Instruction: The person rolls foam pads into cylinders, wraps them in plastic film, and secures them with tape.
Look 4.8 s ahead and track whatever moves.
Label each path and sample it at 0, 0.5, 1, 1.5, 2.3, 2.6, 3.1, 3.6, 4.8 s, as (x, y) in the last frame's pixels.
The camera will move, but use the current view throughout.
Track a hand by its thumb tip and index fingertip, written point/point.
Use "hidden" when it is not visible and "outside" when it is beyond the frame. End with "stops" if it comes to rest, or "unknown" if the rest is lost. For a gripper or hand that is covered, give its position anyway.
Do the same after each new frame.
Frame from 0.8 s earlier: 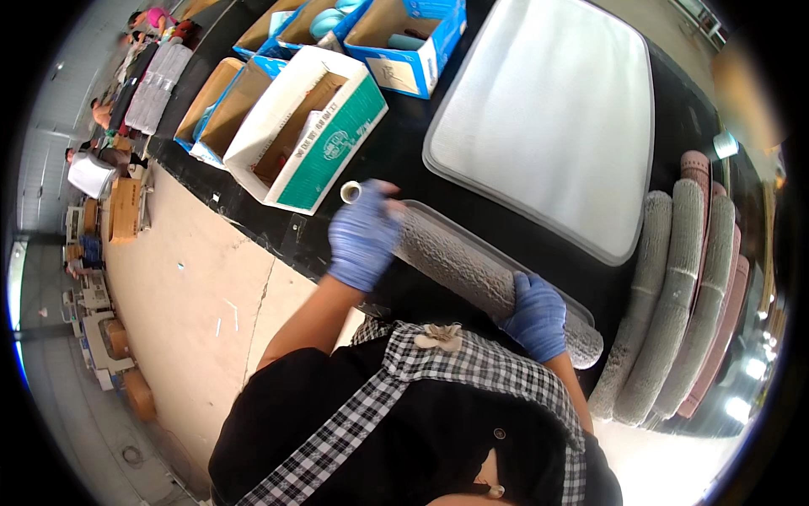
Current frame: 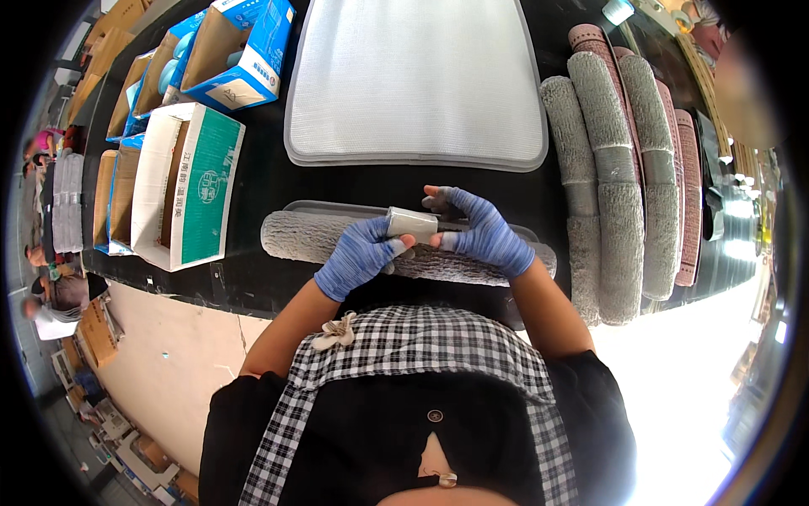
rolled gray fuzzy mat: (412, 256) (412, 256) (402, 250) (409, 242) (408, 216) (407, 220) (408, 209) (415, 218) (405, 233)
small roll of clear plastic film: (412, 225) (412, 226) (394, 288) (396, 279) (397, 263) (399, 252) (406, 241) (409, 251) (393, 263)
left hand: (412, 238)/(413, 233) (411, 229)/(411, 236) (385, 294)/(387, 280) (409, 262)/(395, 211) (399, 262)/(400, 271) (400, 263)/(403, 261) (409, 261)/(407, 248) (409, 255)/(414, 256) (398, 273)/(401, 263)
right hand: (429, 246)/(429, 189) (430, 214)/(426, 210) (412, 220)/(417, 217) (427, 233)/(437, 203) (447, 238)/(446, 190) (440, 251)/(436, 211) (417, 241)/(417, 189) (424, 238)/(430, 198) (416, 255)/(421, 207)

